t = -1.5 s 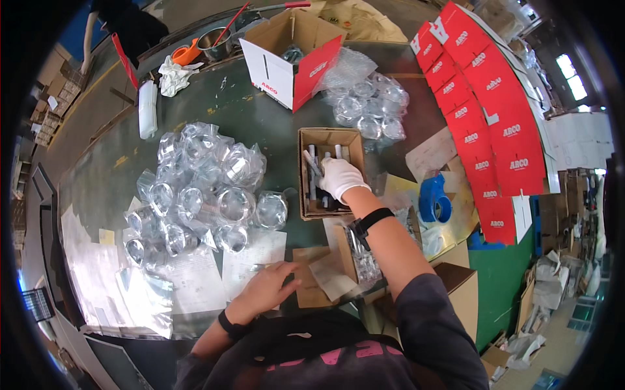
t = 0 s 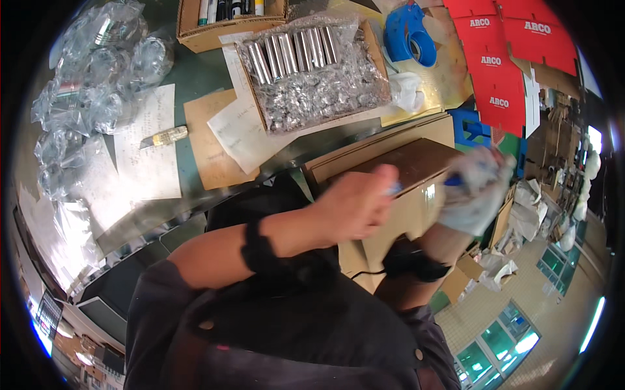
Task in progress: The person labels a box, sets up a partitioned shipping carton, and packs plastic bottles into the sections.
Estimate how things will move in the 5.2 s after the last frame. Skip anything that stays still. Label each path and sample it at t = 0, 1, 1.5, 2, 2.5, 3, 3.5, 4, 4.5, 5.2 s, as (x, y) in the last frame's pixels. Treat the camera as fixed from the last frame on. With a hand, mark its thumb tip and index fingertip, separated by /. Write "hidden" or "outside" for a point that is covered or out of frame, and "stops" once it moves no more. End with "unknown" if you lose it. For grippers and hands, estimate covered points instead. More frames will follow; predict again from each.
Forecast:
blue and white marker: (478, 171) (383, 168) (403, 185) (374, 178) (243, 3) outside stops
blue marker cap: (393, 188) (284, 217) (326, 206) (299, 198) (233, 6) hidden hidden hidden hidden hidden
black marker pen: hidden hidden outside outside outside outside outside outside (241, 158) (345, 256)
left hand: (389, 169)/(369, 212) (291, 220)/(288, 222) (327, 217)/(331, 201) (306, 211)/(304, 189) (232, 14)/(249, 52) (205, 213)/(200, 214) (163, 182)/(165, 183) (156, 134)/(171, 145) (219, 174)/(227, 207) (211, 275)/(214, 270)
right hand: (516, 156)/(502, 160) (376, 146)/(379, 159) (459, 169)/(414, 164) (354, 165)/(368, 148) (349, 74)/(339, 58) outside outside outside (270, 108)/(265, 114) (334, 260)/(329, 256)

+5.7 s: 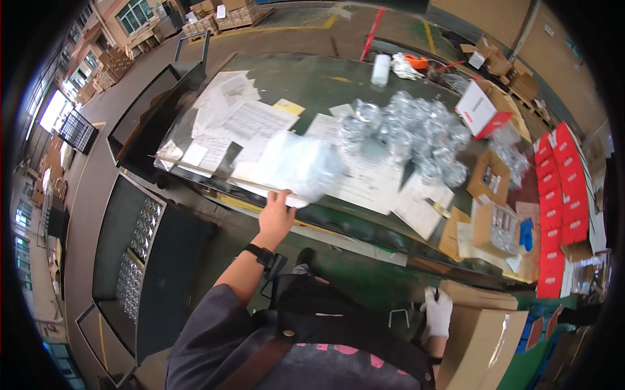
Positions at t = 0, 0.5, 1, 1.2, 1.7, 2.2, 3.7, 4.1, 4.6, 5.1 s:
black marker pen: (436, 294) hidden hidden hidden hidden hidden (284, 180) (340, 162) (364, 212) (398, 200)
white label strip: hidden hidden hidden hidden hidden (259, 190) (256, 180) (322, 143) (344, 182) (380, 209)
small handwritten white label: hidden hidden hidden hidden hidden hidden hidden hidden (347, 176) (381, 202)
clear table cover sheet: (327, 146) (292, 132) (277, 138) (272, 136) (280, 133) (286, 136) (292, 147) (333, 154) stops
left hand: (292, 209)/(290, 191) (256, 191)/(255, 182) (243, 173)/(240, 172) (245, 171)/(242, 169) (246, 171)/(244, 169) (237, 163)/(240, 160) (237, 180)/(242, 176) (290, 148)/(307, 165) (346, 164)/(352, 169) (370, 212)/(371, 205)
right hand: (427, 290)/(424, 295) (322, 221)/(326, 215) (262, 191)/(264, 185) (260, 186)/(262, 186) (258, 181)/(261, 174) (264, 191)/(270, 181) (263, 180)/(265, 179) (318, 151)/(317, 159) (351, 213)/(357, 208) (388, 203)/(392, 211)

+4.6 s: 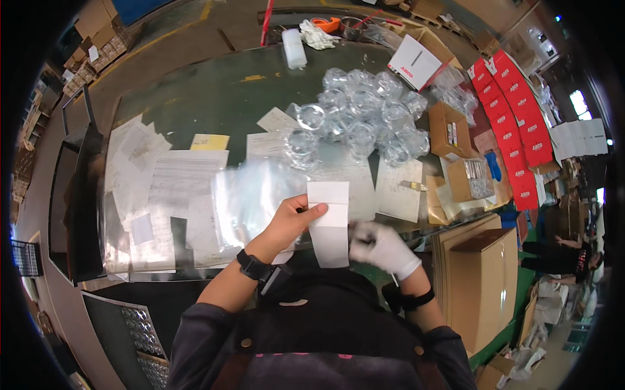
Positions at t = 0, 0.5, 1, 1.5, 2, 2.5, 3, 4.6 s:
black marker pen: (359, 239) (375, 195) (376, 199) (377, 202) (368, 203) (368, 210) (362, 209) (362, 206)
white label strip: (329, 223) (363, 217) (356, 219) (357, 216) (349, 219) (353, 218) (355, 212) (356, 210)
small handwritten white label: (328, 214) (361, 209) (357, 204) stops
left hand: (323, 203)/(328, 201) (356, 226)/(353, 217) (345, 224)/(347, 207) (345, 229)/(348, 209) (341, 226)/(338, 211) (349, 232)/(345, 213) (349, 231)/(344, 217) (349, 227)/(346, 218)
right hand: (352, 252)/(352, 240) (368, 207)/(374, 211) (392, 180)/(389, 184) (368, 196)/(364, 195) (350, 197)/(350, 194) (352, 204)/(352, 201) (351, 205)/(356, 198) (351, 202)/(354, 195)

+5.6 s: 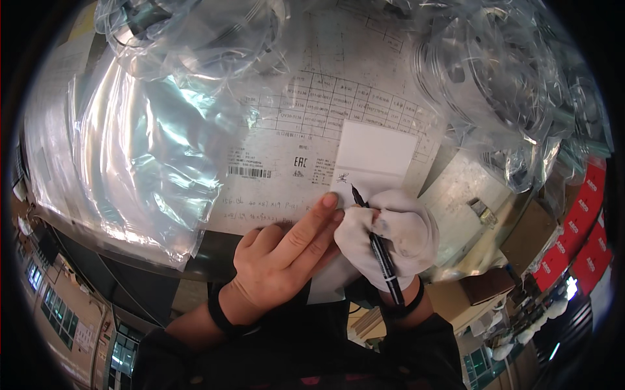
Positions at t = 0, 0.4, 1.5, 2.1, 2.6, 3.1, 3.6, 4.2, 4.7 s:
black marker pen: (378, 246) (377, 243) (382, 243) (388, 249) (394, 248) (374, 253) (364, 255) (361, 261) (371, 258)
right hand: (351, 206)/(375, 218) (354, 198)/(377, 211) (368, 199)/(385, 214) (366, 203)/(390, 211) (373, 205)/(396, 216) (346, 216)/(366, 218) (353, 213)/(366, 229) (350, 218)/(364, 235) (361, 213)/(376, 231)

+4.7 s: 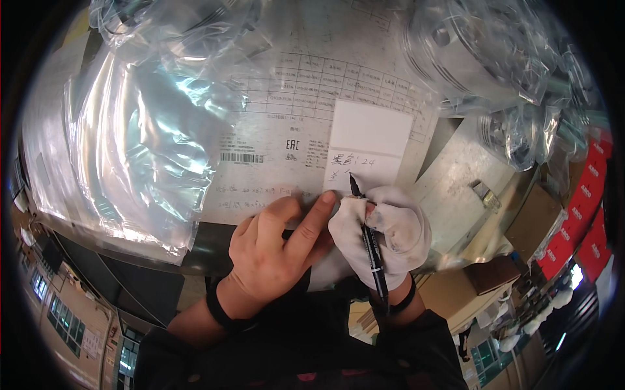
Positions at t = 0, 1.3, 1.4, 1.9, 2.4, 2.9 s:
black marker pen: (371, 244) (377, 245) (378, 246) (387, 245) (399, 248) (447, 247)
white label strip: (352, 188) (351, 189) (352, 189) (351, 190) (345, 194) (344, 215)
small handwritten white label: (360, 172) (361, 173) (361, 172) (360, 170) (343, 171) (369, 167)
left hand: (319, 230)/(327, 194) (320, 230)/(326, 194) (321, 229)/(327, 194) (323, 229)/(325, 193) (321, 229)/(320, 194) (318, 219)/(308, 150)
right hand: (359, 198)/(375, 215) (372, 202)/(378, 215) (373, 205)/(378, 216) (376, 199)/(390, 218) (376, 202)/(397, 220) (436, 239)/(435, 225)

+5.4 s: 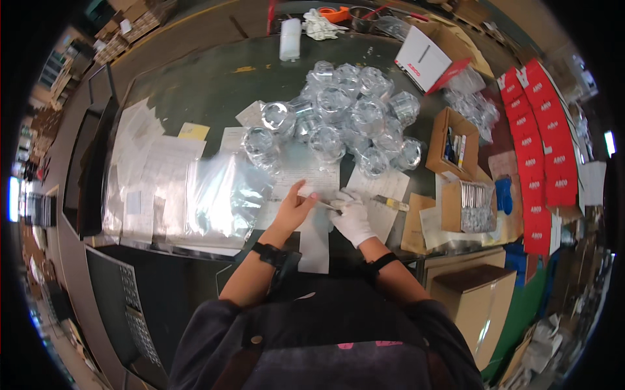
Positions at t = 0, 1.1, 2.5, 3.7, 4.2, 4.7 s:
white label strip: (314, 228) (407, 213) hidden (404, 218) (429, 249) (325, 296)
small handwritten white label: (318, 203) (480, 278) (453, 285) hidden hidden hidden
left hand: (314, 201)/(302, 186) (390, 195)/(385, 185) (455, 283)/(451, 283) (395, 186)/(391, 175) (414, 237)/(412, 234) (266, 248)/(268, 241)
right hand: (330, 214)/(332, 200) (488, 279)/(487, 271) (470, 331)/(477, 327) (475, 316)/(482, 313) (435, 263)/(455, 243) (328, 287)/(325, 289)

